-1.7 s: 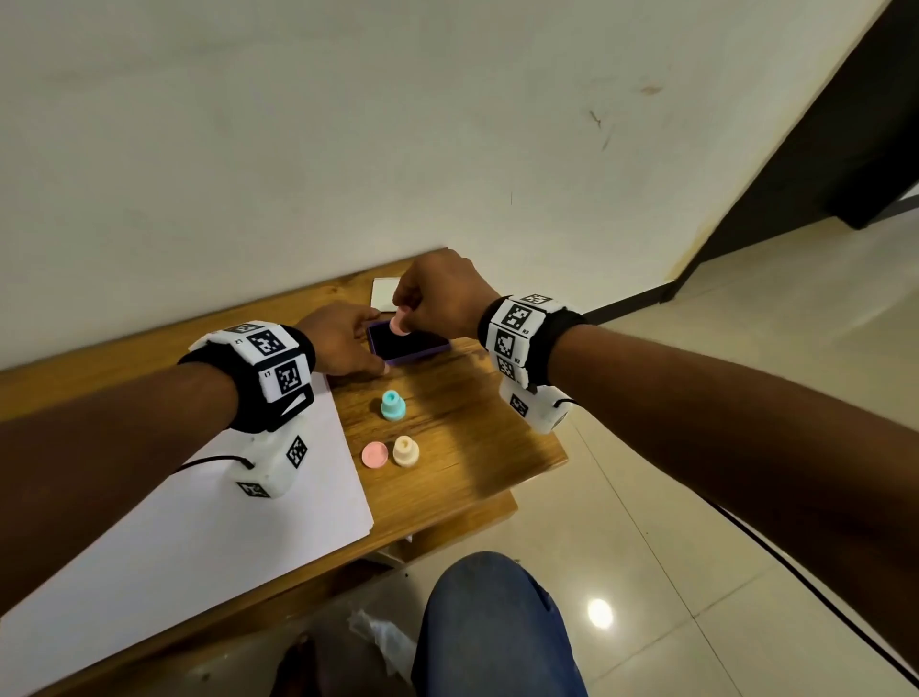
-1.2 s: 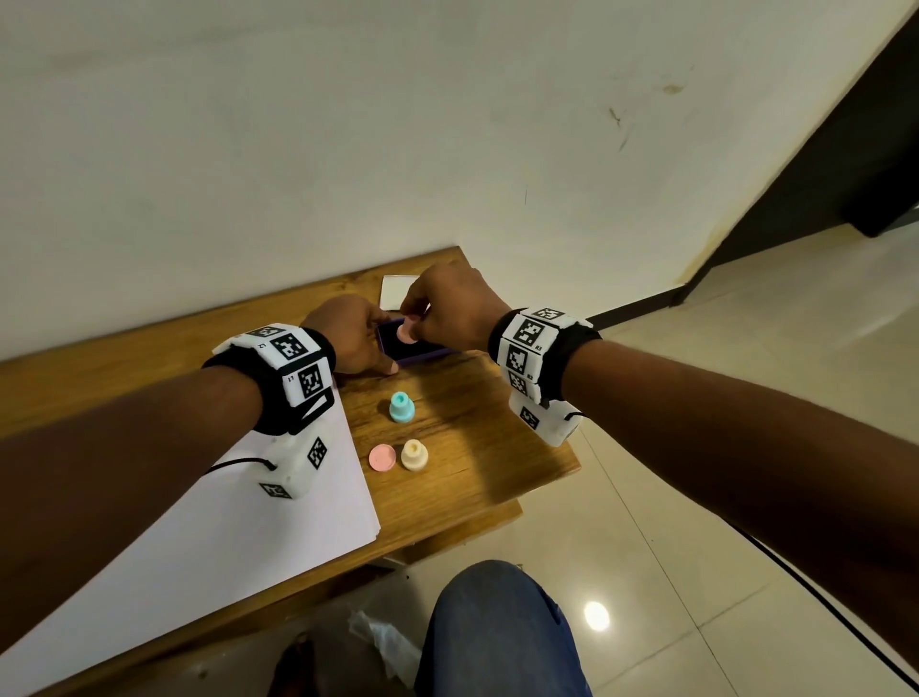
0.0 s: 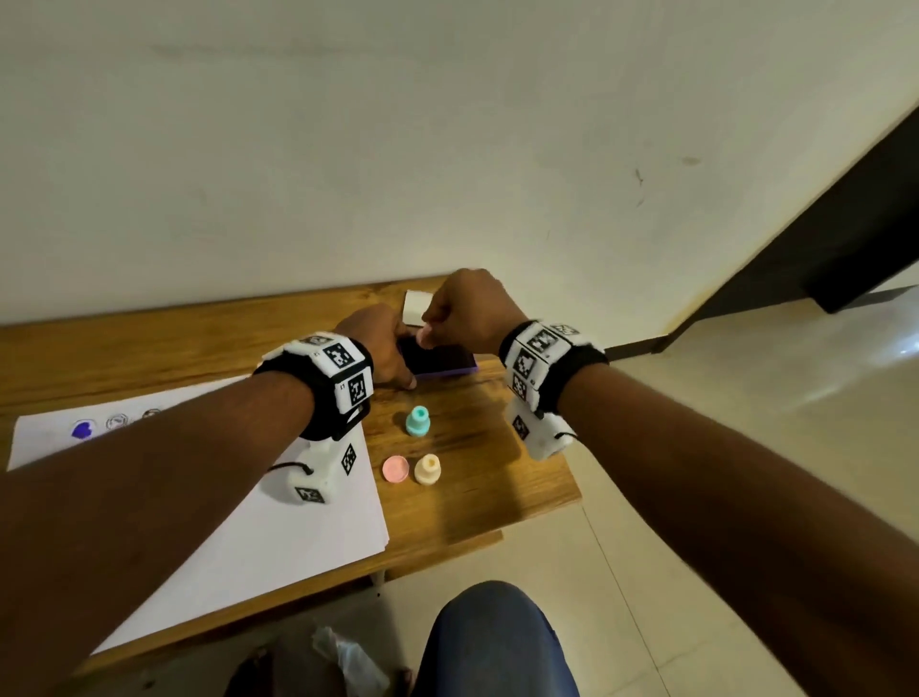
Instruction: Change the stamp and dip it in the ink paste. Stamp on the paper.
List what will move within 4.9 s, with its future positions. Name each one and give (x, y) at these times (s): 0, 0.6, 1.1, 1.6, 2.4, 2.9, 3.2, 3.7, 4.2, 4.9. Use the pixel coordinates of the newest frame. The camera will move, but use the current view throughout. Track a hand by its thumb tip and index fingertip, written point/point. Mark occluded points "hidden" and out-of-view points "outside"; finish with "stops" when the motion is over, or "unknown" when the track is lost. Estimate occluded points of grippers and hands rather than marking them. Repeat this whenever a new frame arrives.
pink stamp: (425, 338) (496, 304) (418, 313) (75, 483) (73, 499) (78, 508) (71, 519) (73, 520) (62, 482) (149, 433)
left hand: (421, 386)/(414, 346) (422, 389)/(406, 321) (210, 359)/(213, 318) outside (19, 600)/outside (27, 600)/outside (33, 598)/outside (38, 599)/outside (43, 599)/outside (31, 610)/outside
right hand: (422, 341)/(430, 327) (500, 304)/(499, 297) (420, 310)/(419, 306) (58, 499)/(86, 466) (49, 509)/(75, 481) (56, 516)/(79, 496) (56, 535)/(75, 505) (66, 535)/(83, 505) (40, 500)/(68, 469) (129, 440)/(155, 415)

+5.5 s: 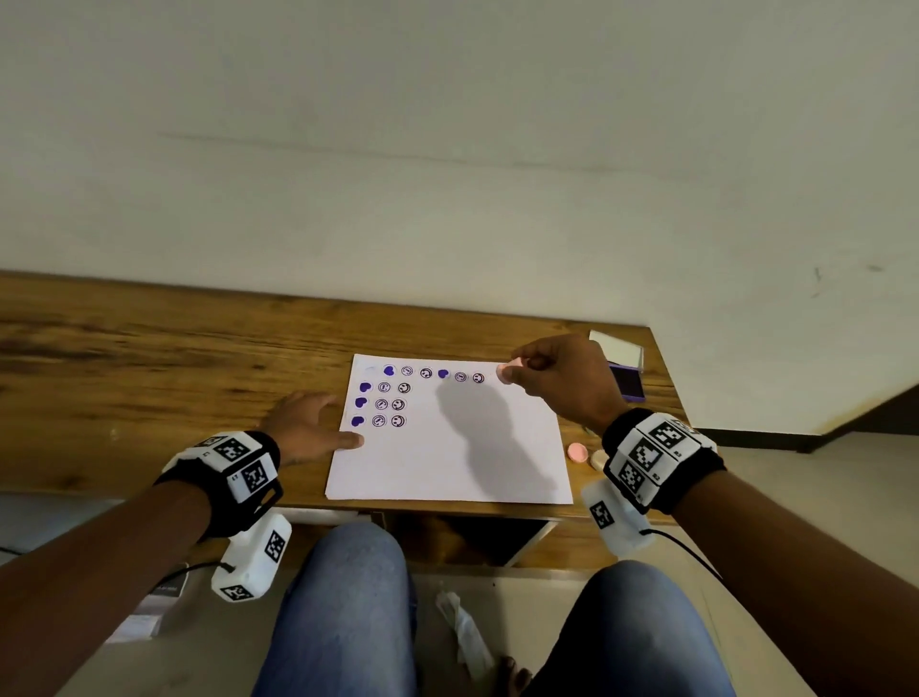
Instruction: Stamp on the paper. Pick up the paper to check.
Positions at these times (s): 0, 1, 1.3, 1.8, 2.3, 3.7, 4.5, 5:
pink stamp: (508, 371) (672, 422) (674, 423) (638, 425) (602, 424) (656, 439) (636, 439) (636, 439)
round pink stamp cap: (577, 453) (583, 452) (579, 452) (591, 437) (584, 425) hidden hidden hidden
left hand: (362, 440)/(339, 399) (595, 460)/(588, 429) (589, 463)/(591, 441) (603, 450)/(606, 426) (599, 444)/(600, 408) (611, 468)/(594, 431) (593, 452)/(578, 417) (342, 422)/(333, 407)
right hand: (501, 371)/(511, 367) (669, 421)/(668, 413) (672, 422)/(672, 410) (635, 424)/(636, 404) (599, 424)/(603, 410) (646, 425)/(648, 435) (649, 404)/(649, 409) (539, 423)/(566, 430)

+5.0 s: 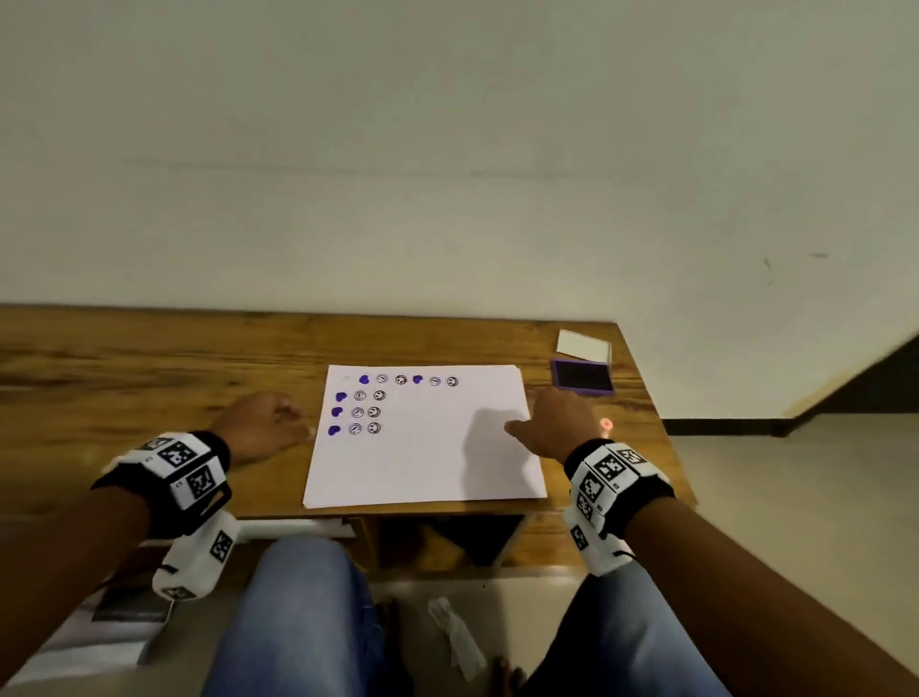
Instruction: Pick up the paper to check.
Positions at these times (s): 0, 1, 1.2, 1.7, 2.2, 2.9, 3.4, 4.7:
white paper sheet with purple stamp marks: (425, 431) (418, 432) (417, 408) (455, 274) (516, 141) (528, 128) (536, 117) (518, 168)
left hand: (315, 432)/(307, 418) (316, 475)/(314, 429) (303, 464)/(301, 424) (282, 344)/(296, 323) (255, 176)/(272, 167) (208, 151)/(232, 136) (222, 155)/(231, 141) (241, 200)/(252, 187)
right hand: (509, 421)/(535, 426) (509, 418)/(516, 416) (522, 397)/(525, 395) (604, 278)/(588, 281) (744, 154)/(746, 166) (844, 94)/(808, 133) (835, 103)/(838, 128) (774, 153)/(748, 188)

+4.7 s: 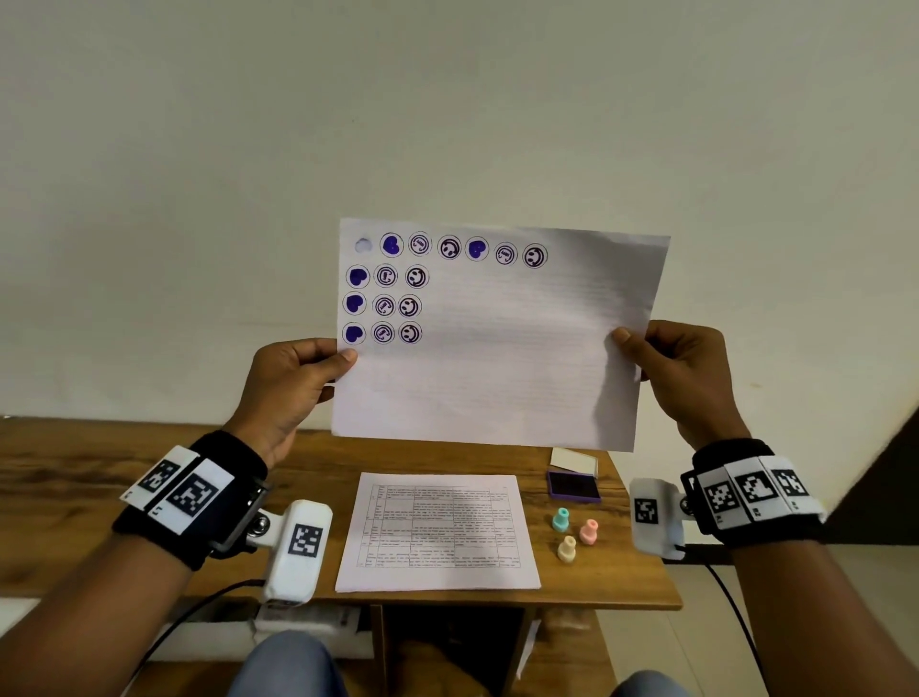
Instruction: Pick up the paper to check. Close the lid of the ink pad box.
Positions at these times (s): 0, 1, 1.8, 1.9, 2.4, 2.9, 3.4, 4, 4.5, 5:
white paper sheet with purple stamp marks: (494, 336) (491, 344) (490, 342) (490, 342) (488, 339) (467, 372) (438, 478) (433, 524) (433, 526) (437, 532)
left hand: (354, 353)/(358, 346) (352, 362)/(356, 351) (347, 359)/(341, 335) (348, 359)/(339, 336) (344, 357)/(334, 337) (344, 387)/(334, 369) (346, 480)/(342, 469) (349, 530)/(346, 516) (346, 548)/(347, 526) (338, 530)/(335, 521)
right hand: (620, 330)/(613, 346) (616, 338)/(608, 355) (614, 334)/(609, 352) (617, 334)/(608, 352) (614, 331)/(607, 348) (578, 365)/(579, 370) (523, 456)/(524, 467) (508, 502)/(511, 490) (506, 512)/(510, 504) (512, 488)/(522, 498)

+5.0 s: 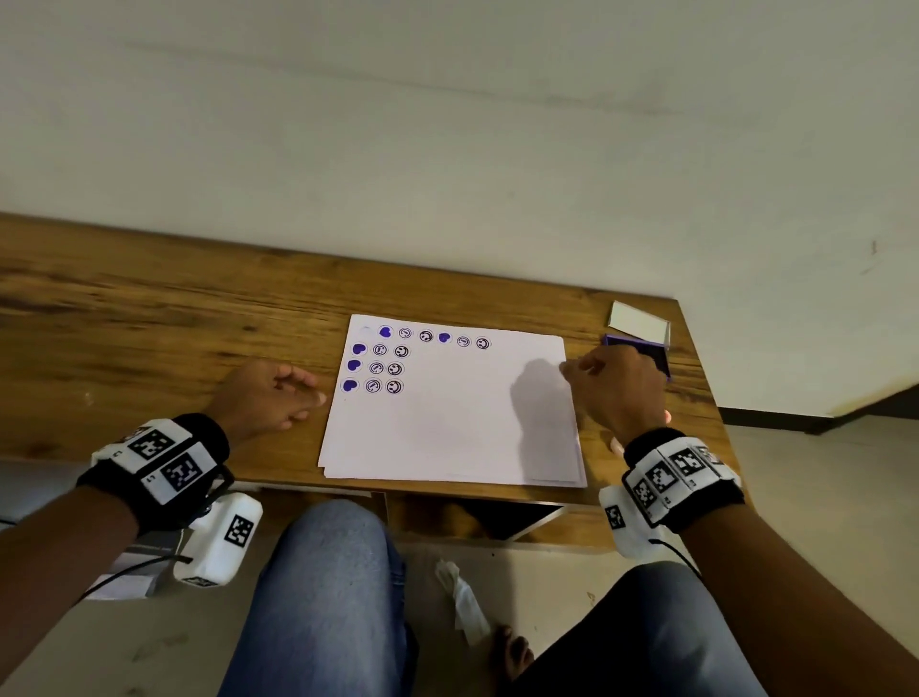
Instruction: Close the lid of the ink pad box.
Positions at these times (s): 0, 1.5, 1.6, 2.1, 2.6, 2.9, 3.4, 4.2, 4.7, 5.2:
white ink pad lid: (639, 323) (653, 314) (659, 306) (652, 338) (642, 349) stops
left hand: (324, 398)/(321, 384) (617, 374)/(613, 327) (616, 375)/(613, 328) (617, 377)/(613, 331) (615, 377)/(614, 333) (615, 375)/(613, 330) (630, 374)/(619, 332) (628, 370)/(612, 333) (626, 380)/(615, 334) (627, 379)/(616, 336)
right hand: (566, 361)/(575, 373) (652, 328)/(652, 298) (663, 315)/(656, 295) (665, 345)/(645, 336) (647, 370)/(630, 352) (652, 373)/(636, 357) (662, 378)/(636, 345) (666, 356)/(662, 354) (675, 352)/(672, 361) (677, 351)/(671, 359)

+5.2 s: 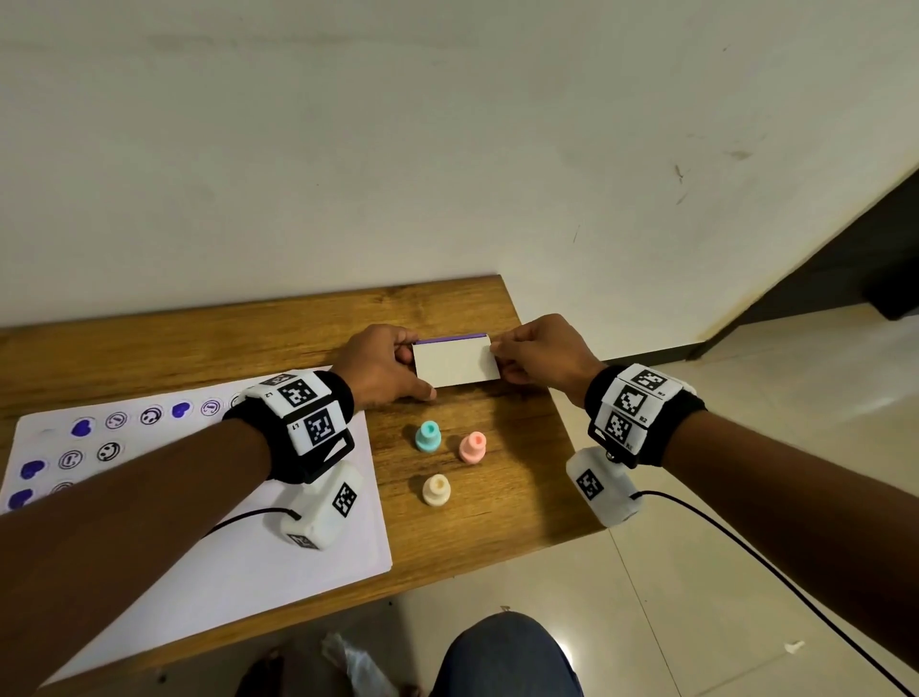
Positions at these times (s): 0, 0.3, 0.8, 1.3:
right hand: (495, 345)/(492, 355) (494, 347)/(491, 347) (493, 363)/(494, 358) (483, 347)/(481, 339)

